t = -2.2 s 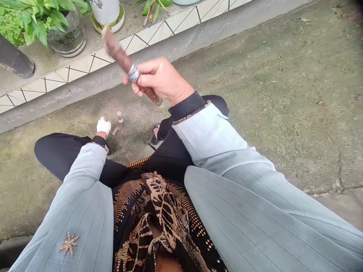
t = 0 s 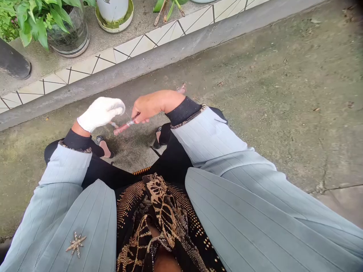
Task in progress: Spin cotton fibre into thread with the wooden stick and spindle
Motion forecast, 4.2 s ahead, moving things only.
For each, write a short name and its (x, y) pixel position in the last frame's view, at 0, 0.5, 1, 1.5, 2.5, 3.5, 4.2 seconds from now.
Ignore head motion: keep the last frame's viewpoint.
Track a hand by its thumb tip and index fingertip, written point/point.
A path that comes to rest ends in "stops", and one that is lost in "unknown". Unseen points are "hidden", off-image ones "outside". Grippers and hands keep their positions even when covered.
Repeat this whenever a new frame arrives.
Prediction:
wooden stick wound with thread: (138, 118) (139, 74) (136, 55) (137, 110) (141, 81) (142, 81) (139, 88)
small curved wooden spindle: (115, 125) (113, 121) (111, 117) (121, 131) (120, 126) (120, 125) (128, 126)
left hand: (120, 111)/(120, 114) (127, 109)/(126, 113) (122, 95)/(122, 102) (126, 96)/(120, 102) (124, 103)/(126, 108) (137, 109)/(134, 115) (136, 103)/(132, 112)
right hand: (137, 121)/(141, 122) (137, 80)/(139, 85) (132, 65)/(139, 72) (139, 113)/(140, 115) (139, 84)/(140, 87) (139, 86)/(138, 82) (138, 93)/(136, 96)

